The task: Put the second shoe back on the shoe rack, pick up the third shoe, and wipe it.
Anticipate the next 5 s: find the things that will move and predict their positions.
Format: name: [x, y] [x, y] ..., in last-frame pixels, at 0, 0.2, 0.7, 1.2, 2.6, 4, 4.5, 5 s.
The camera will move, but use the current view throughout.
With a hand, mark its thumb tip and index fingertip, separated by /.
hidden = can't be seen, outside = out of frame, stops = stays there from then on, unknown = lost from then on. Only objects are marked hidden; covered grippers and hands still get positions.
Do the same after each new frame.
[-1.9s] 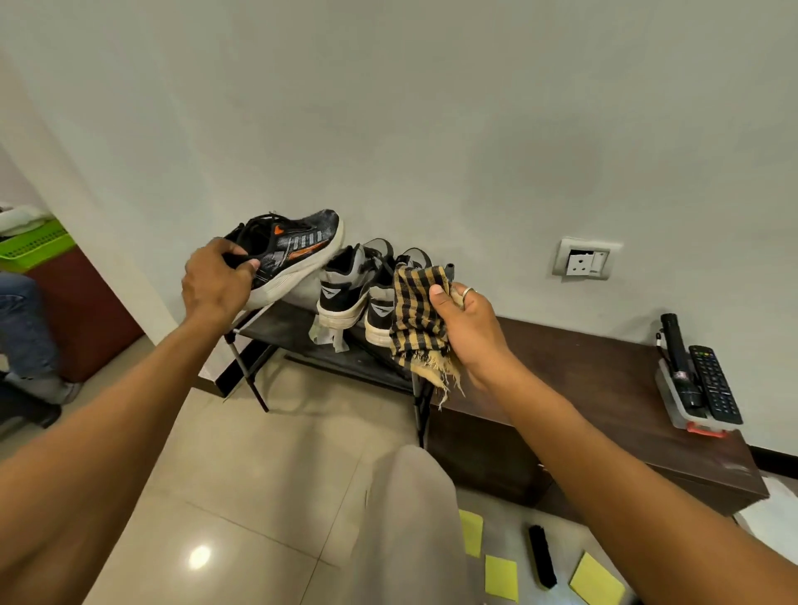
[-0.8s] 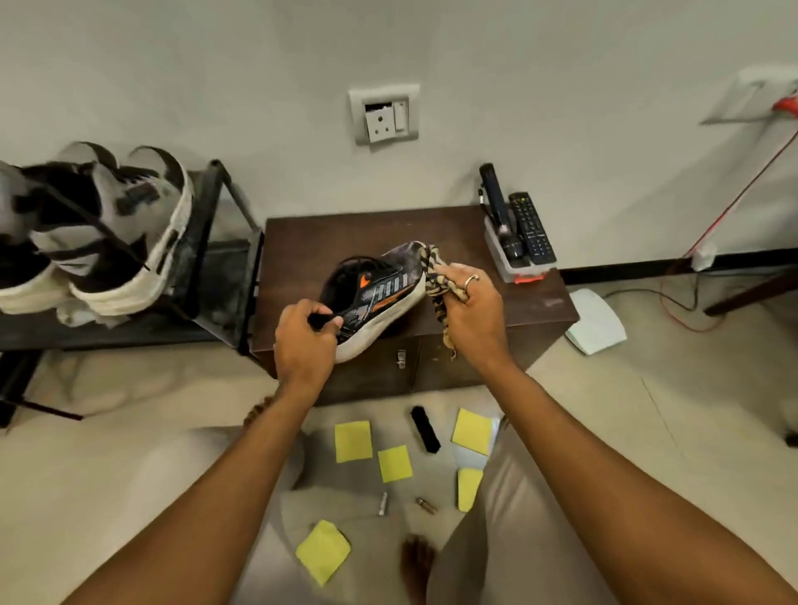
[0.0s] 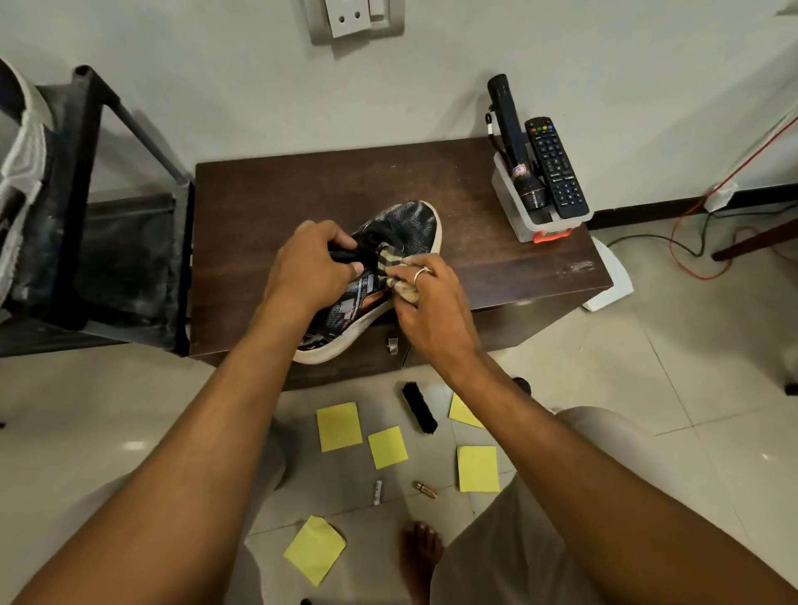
checkered cloth: [397, 277] [386, 288] [403, 272] [352, 320] [381, 315] [369, 329] [362, 348] [384, 319]
left hand: [359, 265]/[355, 248] [357, 263]/[357, 248] [355, 262]/[354, 246] [349, 258]/[349, 240] [350, 263]/[373, 231] [348, 262]/[366, 232] stops
right hand: [397, 296]/[389, 270] [385, 303]/[378, 281] [396, 283]/[393, 267] [349, 330]/[334, 313] [373, 323]/[372, 302] [360, 336]/[356, 320] [355, 352]/[348, 337] [375, 326]/[375, 316]

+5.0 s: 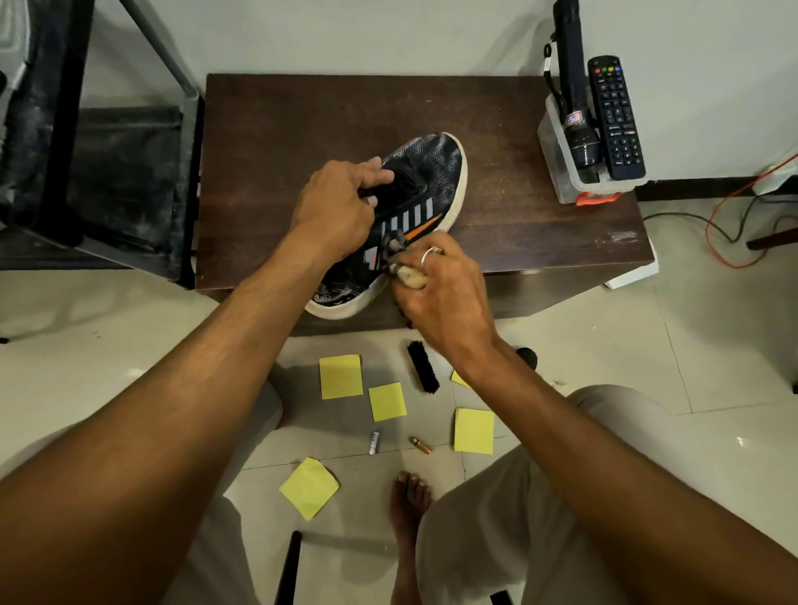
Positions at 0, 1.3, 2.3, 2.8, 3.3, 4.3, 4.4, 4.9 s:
black sneaker with orange stripe: [390, 222] [388, 218] [399, 219] [405, 219] stops
checkered cloth: [404, 268] [414, 259] [438, 218] [454, 215] [442, 214] [452, 212] [445, 229] [452, 157]
left hand: [367, 199]/[386, 168] [361, 206]/[386, 170] [427, 222]/[399, 165] [422, 241]/[400, 164] stops
right hand: [394, 275]/[395, 264] [390, 246]/[392, 257] [428, 222]/[430, 215] [446, 220]/[446, 213] [438, 223]/[427, 218] [447, 220]/[447, 212] [433, 242]/[429, 234] [451, 168]/[450, 162]

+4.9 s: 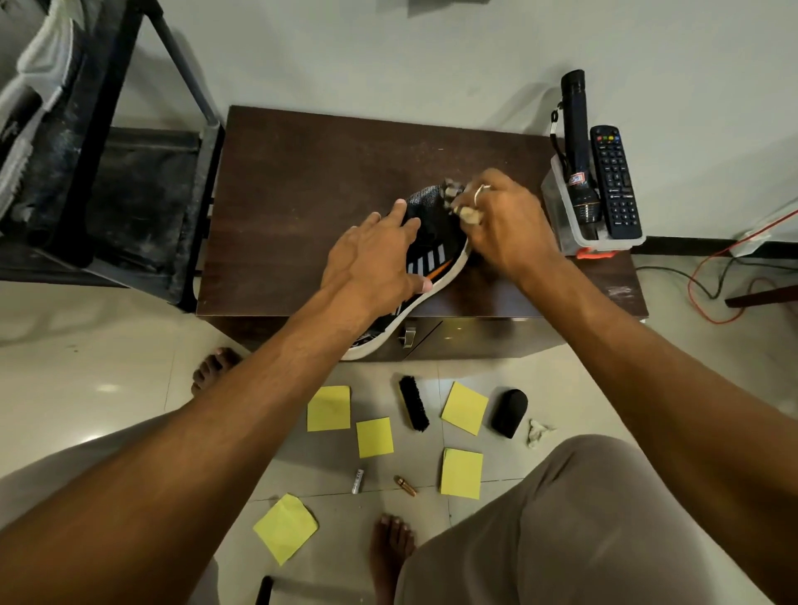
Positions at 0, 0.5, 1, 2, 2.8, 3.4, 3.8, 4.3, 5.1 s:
black sneaker with orange stripe: [416, 259] [416, 263] [418, 261] [418, 263] [419, 265] [396, 269] [369, 258] [368, 261] [363, 260]
checkered cloth: [463, 207] [453, 190] [445, 239] [439, 218] [481, 226] [510, 263] [486, 277] [474, 294] [446, 294]
left hand: [430, 283]/[416, 209] [431, 283]/[417, 213] [432, 283]/[420, 216] [433, 284]/[420, 218] [433, 285]/[421, 217] [409, 278]/[437, 240] [403, 281]/[426, 238] [430, 301]/[426, 221] [429, 303]/[424, 222]
right hand: [462, 217]/[461, 211] [449, 205]/[449, 204] [454, 235]/[457, 232] [444, 219]/[454, 218] [475, 234]/[484, 238] [491, 237]/[485, 222] [470, 272]/[458, 251] [476, 295]/[483, 302] [448, 295]/[449, 289]

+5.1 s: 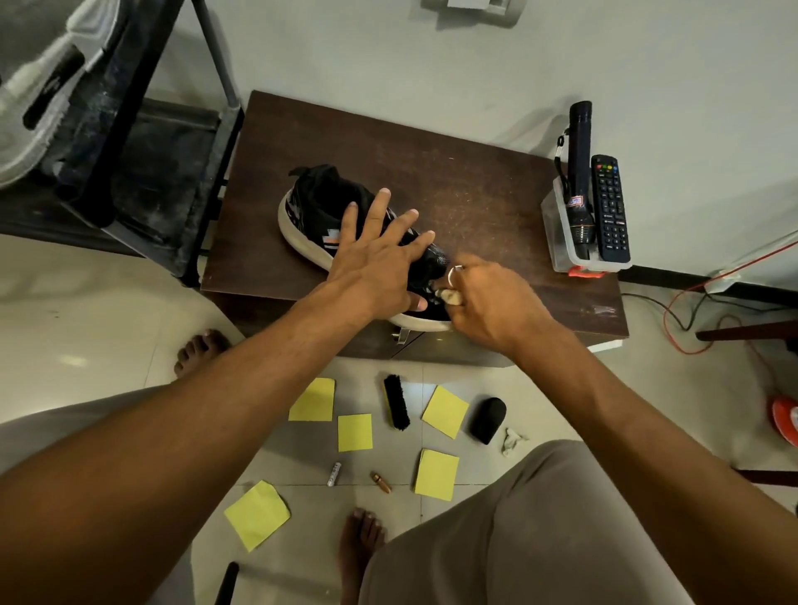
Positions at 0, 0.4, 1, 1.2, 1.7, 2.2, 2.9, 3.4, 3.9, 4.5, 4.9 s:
black sneaker with orange stripe: [369, 253] [373, 253] [378, 253] [381, 250] [434, 241] stops
checkered cloth: [446, 294] [459, 287] [458, 302] [490, 314] [470, 300] [439, 307] [446, 284] [422, 313] [437, 311] [427, 343] [431, 340]
left hand: [428, 301]/[431, 224] [428, 301]/[433, 223] [424, 304]/[439, 228] [419, 300]/[446, 231] [393, 276]/[452, 220] [396, 268]/[444, 218] [391, 269]/[444, 216] [401, 277]/[443, 218] [409, 274]/[443, 217] [393, 271]/[441, 215] [393, 268]/[442, 213]
right hand: [449, 295]/[449, 290] [460, 285]/[464, 287] [460, 303]/[460, 305] [465, 290]/[450, 292] [465, 274]/[458, 255] [431, 309]/[426, 288] [444, 282]/[438, 266] [420, 312]/[410, 303] [429, 309]/[422, 302] [420, 337]/[404, 317] [425, 325]/[421, 310]

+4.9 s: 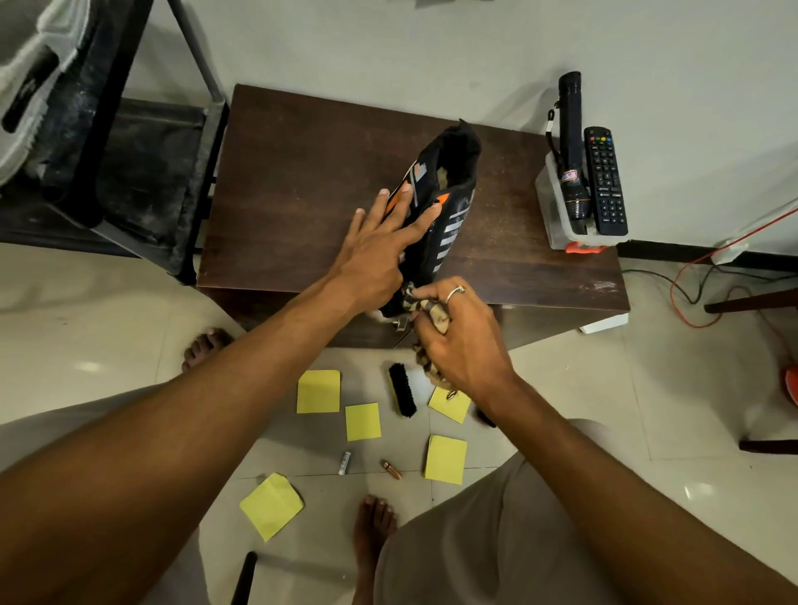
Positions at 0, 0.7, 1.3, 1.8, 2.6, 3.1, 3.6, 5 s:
checkered cloth: [428, 323] [423, 318] [420, 318] [433, 301] [432, 315] [457, 258] [462, 224] [461, 260]
left hand: [387, 254]/[433, 196] [386, 255]/[433, 197] [385, 255]/[433, 196] [387, 251]/[431, 197] [391, 253]/[433, 195] [443, 249]/[415, 181] [439, 253]/[418, 190] [445, 210]/[423, 183]
right hand: [421, 309]/[416, 294] [413, 310]/[406, 294] [412, 310]/[407, 302] [425, 296]/[416, 282] [421, 297]/[418, 285] [452, 235]/[447, 220] [466, 197]/[464, 180] [467, 232]/[472, 216]

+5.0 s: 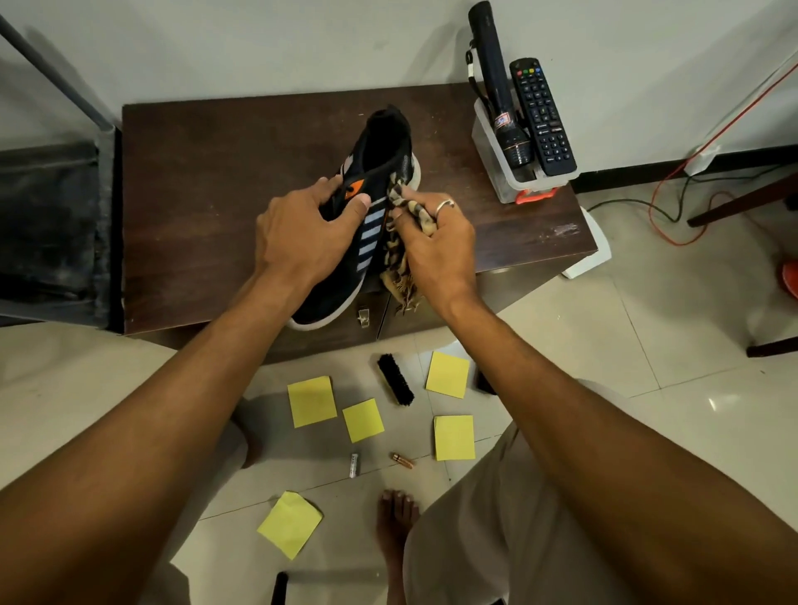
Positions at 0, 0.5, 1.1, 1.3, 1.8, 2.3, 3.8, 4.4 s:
checkered cloth: [401, 240] [366, 262] [348, 272] [337, 303] [347, 326] [352, 286] [374, 211] [400, 166]
left hand: [364, 191]/[339, 167] [358, 188]/[332, 157] [350, 182]/[337, 164] [353, 184]/[335, 159] [353, 193]/[328, 160] [345, 189]/[320, 154] [335, 189]/[327, 156] [336, 192]/[328, 159]
right hand: [399, 209]/[401, 190] [357, 261]/[352, 238] [339, 269]/[339, 255] [330, 303]/[334, 293] [338, 286]/[347, 302] [340, 270]/[344, 281] [367, 198]/[370, 194] [400, 151]/[403, 146]

